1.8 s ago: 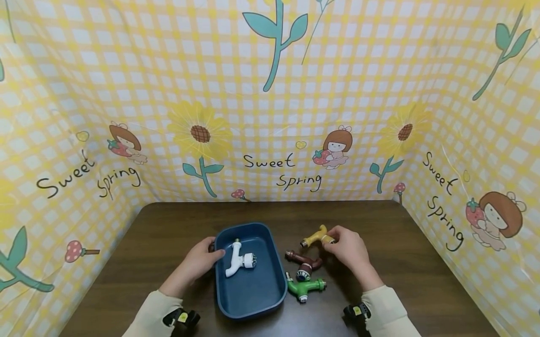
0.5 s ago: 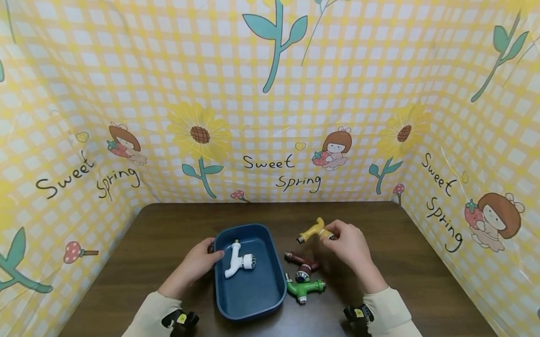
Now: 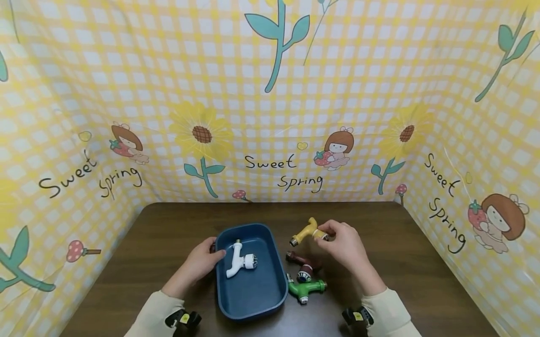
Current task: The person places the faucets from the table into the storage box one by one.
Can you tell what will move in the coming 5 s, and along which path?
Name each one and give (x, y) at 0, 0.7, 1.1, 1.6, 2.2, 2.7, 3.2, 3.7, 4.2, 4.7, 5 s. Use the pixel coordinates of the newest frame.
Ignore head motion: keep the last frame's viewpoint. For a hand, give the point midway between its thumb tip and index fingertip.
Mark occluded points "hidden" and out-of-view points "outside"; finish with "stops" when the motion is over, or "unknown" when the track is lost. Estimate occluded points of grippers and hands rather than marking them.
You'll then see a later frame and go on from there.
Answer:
yellow faucet: (310, 230) (300, 236) (295, 236) (284, 237) (278, 238) (270, 241) (264, 247) (260, 250) (255, 254) (251, 258) (247, 260)
right hand: (307, 233) (299, 240) (294, 239) (283, 239) (277, 239) (270, 240) (262, 245) (258, 247) (254, 251) (249, 254) (246, 255)

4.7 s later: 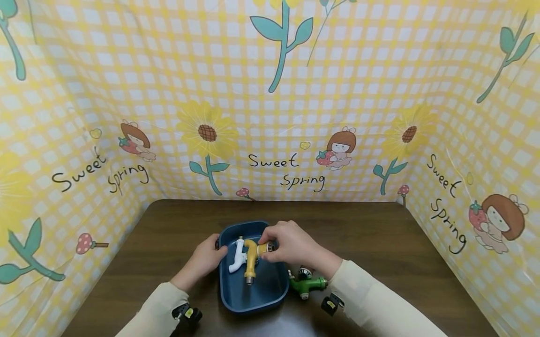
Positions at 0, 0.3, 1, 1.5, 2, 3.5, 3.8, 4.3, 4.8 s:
yellow faucet: (253, 254) (250, 255) (242, 263) (241, 268) (240, 271) (238, 284) stops
right hand: (251, 250) (248, 251) (240, 258) (240, 260) (238, 263) (234, 274) (233, 276) stops

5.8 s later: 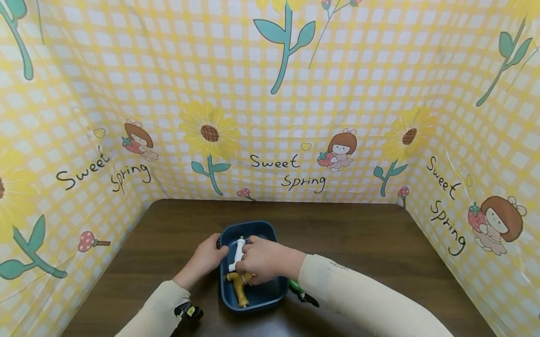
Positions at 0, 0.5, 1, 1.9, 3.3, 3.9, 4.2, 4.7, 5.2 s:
right hand: (238, 279) (240, 278) (246, 271) (256, 256) (276, 250) (287, 247) (293, 246) (296, 251) (303, 253)

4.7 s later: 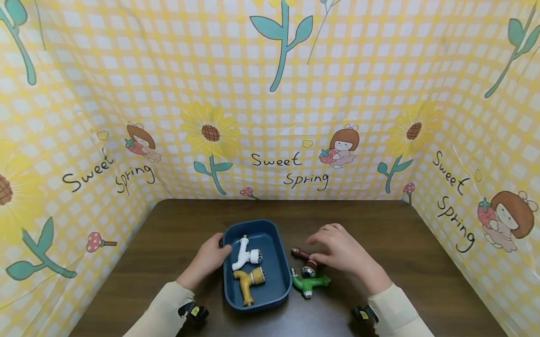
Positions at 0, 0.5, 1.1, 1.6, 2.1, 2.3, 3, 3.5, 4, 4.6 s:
right hand: (299, 250) (305, 251) (311, 251) (312, 253) (311, 256) (311, 257) (309, 259) stops

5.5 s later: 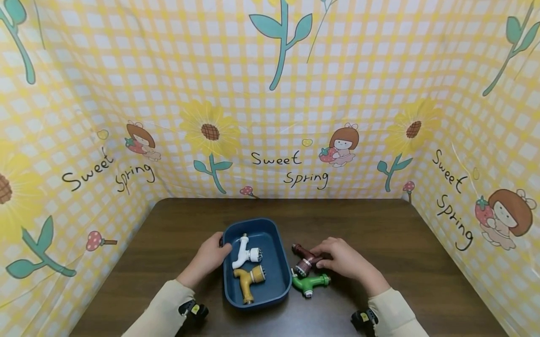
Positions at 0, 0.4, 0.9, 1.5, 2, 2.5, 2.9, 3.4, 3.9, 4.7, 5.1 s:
dark red-brown faucet: (308, 257) (307, 258) (308, 258) (309, 257) (309, 255) (311, 252) (312, 247) (309, 243) (304, 238) (297, 232) (290, 230)
right hand: (303, 258) (302, 257) (302, 256) (308, 258) (310, 255) (309, 251) (308, 248) (307, 245) (303, 239) (294, 232) (287, 229)

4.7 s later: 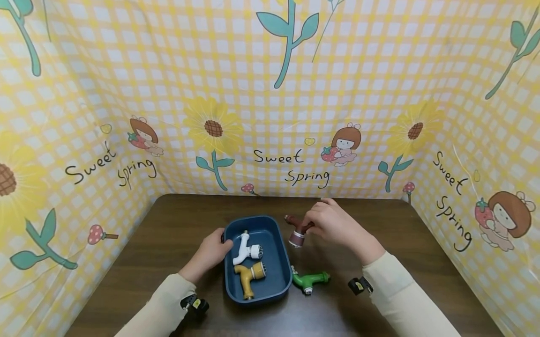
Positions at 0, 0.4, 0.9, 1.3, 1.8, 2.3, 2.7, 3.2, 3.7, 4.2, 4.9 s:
dark red-brown faucet: (299, 229) (291, 227) (282, 228) (279, 229) (275, 230) (271, 232) (269, 233) (268, 237) (267, 239) (266, 242) (265, 244)
right hand: (296, 229) (289, 227) (279, 226) (276, 226) (270, 226) (266, 228) (263, 229) (262, 232) (261, 234) (260, 237) (259, 239)

